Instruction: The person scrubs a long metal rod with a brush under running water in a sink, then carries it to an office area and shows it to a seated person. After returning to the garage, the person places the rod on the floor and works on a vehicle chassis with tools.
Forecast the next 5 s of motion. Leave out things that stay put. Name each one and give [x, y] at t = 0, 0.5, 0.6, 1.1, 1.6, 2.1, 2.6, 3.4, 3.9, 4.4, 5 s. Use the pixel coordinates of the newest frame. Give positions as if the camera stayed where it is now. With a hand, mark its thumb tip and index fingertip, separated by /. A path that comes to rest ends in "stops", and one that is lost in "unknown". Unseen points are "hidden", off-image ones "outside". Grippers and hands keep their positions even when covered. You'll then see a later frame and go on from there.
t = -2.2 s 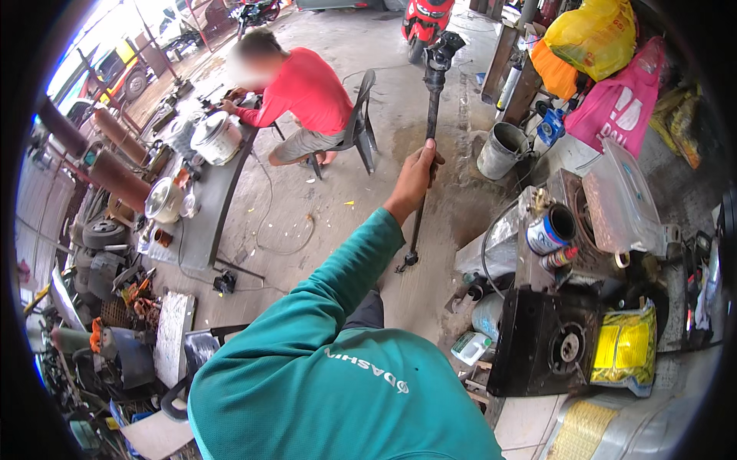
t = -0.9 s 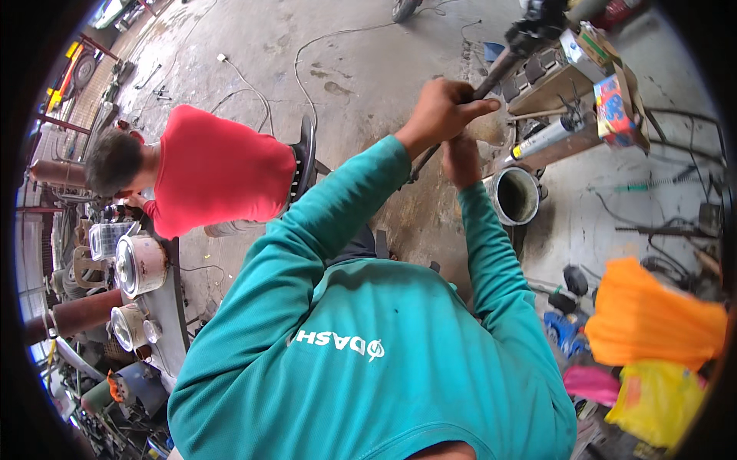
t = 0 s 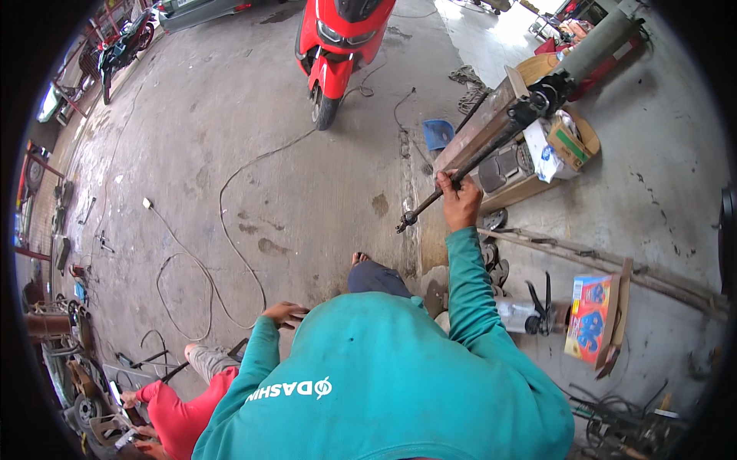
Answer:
black metal steering shaft with universal joints: [466, 170] [465, 78] [465, 69] [487, 26] [509, 22] [532, 28] [556, 45] [592, 82] [605, 105] [614, 130] [622, 146]
black-framed glass door with no-entry sign: hidden hidden hidden hidden hidden [631, 119] [631, 119] [631, 119] [631, 119] [641, 133] [640, 164]
left hand: [303, 310]/[305, 315] [302, 233]/[297, 240] [300, 217]/[297, 222] [348, 75]/[345, 81] [399, 51]/[394, 60] [427, 49]/[423, 51] [476, 47]/[473, 49] [528, 71]/[524, 71] [570, 102]/[568, 101] [636, 149]/[637, 152] [635, 166]/[635, 167]
right hand: [440, 172]/[444, 177] [452, 76]/[451, 82] [455, 66]/[452, 71] [481, 22]/[477, 28] [502, 17]/[499, 22] [525, 22]/[522, 27] [551, 39]/[548, 43] [588, 78]/[585, 78] [602, 101]/[599, 100] [613, 126]/[610, 125] [621, 146]/[621, 147]

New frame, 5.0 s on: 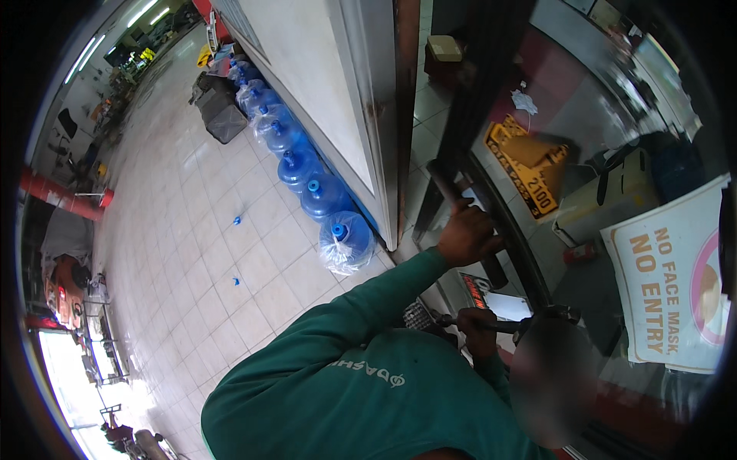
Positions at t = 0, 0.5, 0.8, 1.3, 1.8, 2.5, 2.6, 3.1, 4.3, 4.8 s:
black metal steering shaft with universal joints: [489, 325] [529, 246] [552, 203] [545, 121] [507, 48] [459, 5] [451, 1] outside outside outside
black-framed glass door with no-entry sign: [541, 253] [581, 222] [617, 209] hidden hidden hidden hidden hidden hidden hidden
left hand: [496, 242]/[486, 233] [542, 223]/[546, 208] [568, 169]/[566, 171] [423, 190]/[416, 198] [418, 139]/[417, 152] [399, 90]/[399, 96] [397, 92]/[396, 99] [364, 54]/[364, 59] [339, 34]/[336, 38] [364, 1]/[365, 4]
right hand: [456, 318]/[458, 315] [503, 239]/[499, 243] [528, 194]/[529, 205] [529, 118]/[534, 127] [495, 47]/[498, 52] [449, 5]/[451, 10] [442, 1]/[445, 7] outside outside outside

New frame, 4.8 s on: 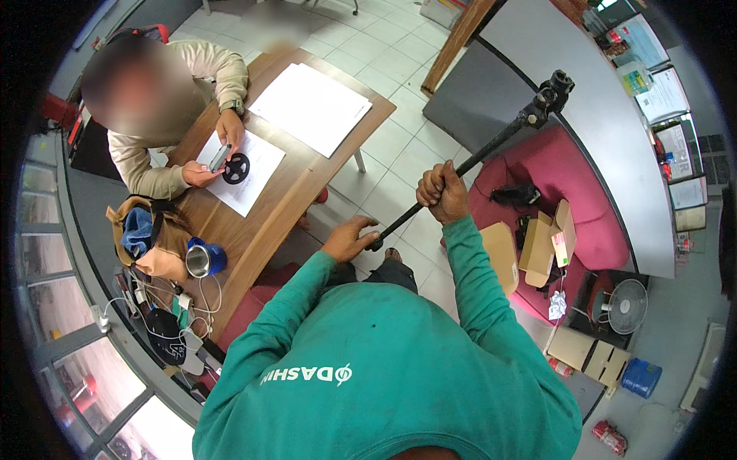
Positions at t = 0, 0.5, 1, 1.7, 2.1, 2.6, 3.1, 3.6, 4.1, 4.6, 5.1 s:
black metal steering shaft with universal joints: [458, 171] [467, 177] [442, 178] [402, 186] [396, 185] [377, 196] [370, 198] [364, 210] [360, 215] [350, 214] [349, 215]
left hand: [376, 235]/[373, 222] [399, 247]/[395, 242] [395, 244]/[388, 240] [322, 242]/[340, 250] [326, 263]/[323, 262] [309, 283]/[298, 281] [308, 288]/[293, 287] [303, 304]/[293, 307] [296, 308]/[287, 311] [291, 314]/[287, 324] [290, 314]/[288, 327]
right hand: [455, 160]/[442, 187] [473, 163]/[454, 191] [448, 161]/[433, 174] [440, 132]/[429, 144] [447, 135]/[436, 144] [423, 139]/[411, 152] [416, 135]/[406, 155] [399, 150]/[390, 166] [391, 162]/[383, 173] [381, 162]/[371, 172] [378, 161]/[371, 173]

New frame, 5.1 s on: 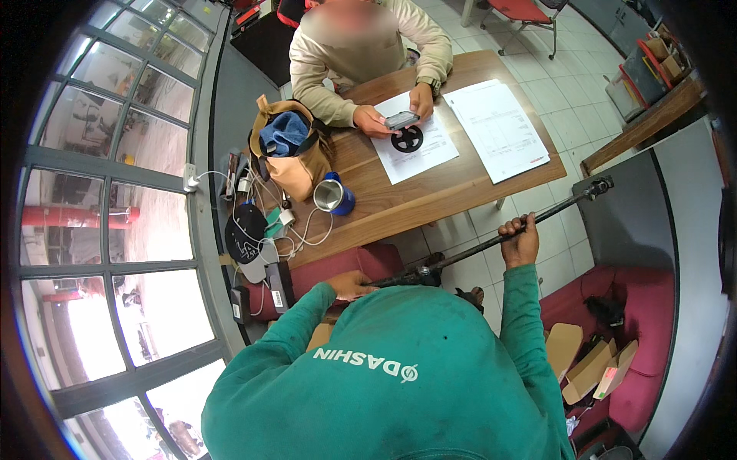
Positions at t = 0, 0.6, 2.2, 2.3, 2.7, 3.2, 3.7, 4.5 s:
black metal steering shaft with universal joints: [486, 244] [485, 239] [485, 233] [485, 232] [488, 227] [484, 228] [474, 218] [484, 199]
left hand: [378, 291]/[366, 299] [372, 293]/[366, 290] [379, 274]/[370, 268] [379, 273]/[370, 265] [378, 275]/[364, 266] [374, 274]/[361, 263] [374, 265]/[361, 253] [381, 248]/[365, 241]
right hand: [533, 214]/[523, 220] [526, 206]/[516, 215] [538, 206]/[528, 213] [538, 206]/[527, 212] [540, 198]/[527, 206] [540, 196]/[528, 204] [533, 189]/[519, 194] [534, 173]/[525, 178]

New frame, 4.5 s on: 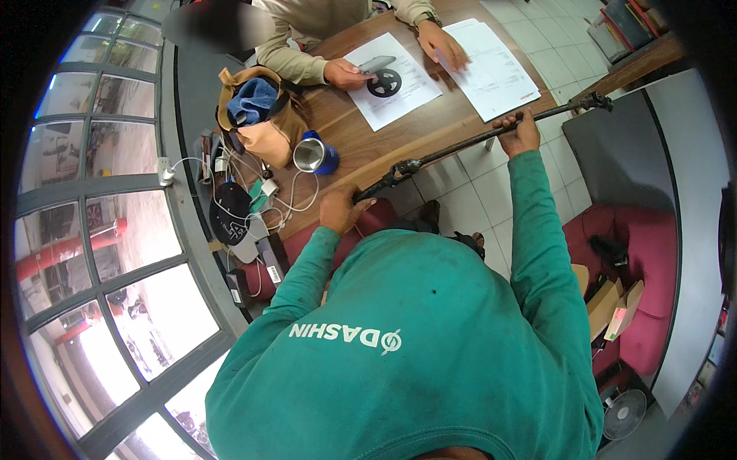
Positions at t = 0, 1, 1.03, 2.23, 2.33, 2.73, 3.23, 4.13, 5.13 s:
left hand: [373, 202]/[355, 198] [374, 215]/[356, 212] [375, 215]/[357, 212] [372, 208]/[367, 223] [372, 206]/[365, 216] [369, 194]/[356, 192] [366, 186]/[355, 215] [379, 191]/[368, 199] [377, 200]/[367, 176]
right hand: [527, 109]/[518, 114] [519, 116]/[511, 122] [519, 116]/[511, 122] [525, 123]/[515, 123] [526, 124]/[515, 123] [524, 124]/[515, 124] stops

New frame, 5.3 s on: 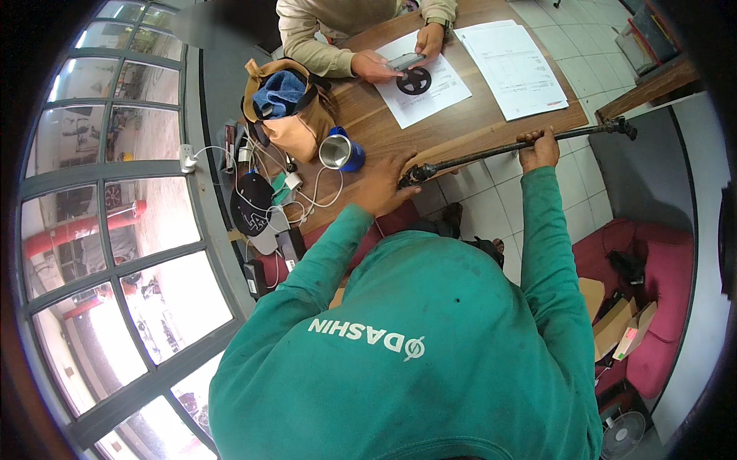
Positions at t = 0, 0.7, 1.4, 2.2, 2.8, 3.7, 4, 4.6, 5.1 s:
black metal steering shaft with universal joints: [495, 151] [495, 150] [496, 143] [491, 149] [490, 151] [512, 160] [527, 165] [550, 191] [576, 274]
left hand: [418, 191]/[413, 157] [400, 199]/[395, 182] [396, 190]/[389, 182] [391, 210]/[377, 199] [390, 207]/[386, 211] [412, 225]/[402, 212] [430, 230]/[420, 219] [453, 268]/[446, 262] [474, 327]/[468, 316]
right hand: [549, 127]/[541, 131] [547, 127]/[540, 126] [545, 127]/[536, 124] [539, 125]/[530, 124] [533, 129]/[528, 130] [545, 132]/[543, 134] [567, 131]/[563, 133] [601, 148]/[590, 148] [613, 266]/[604, 291]

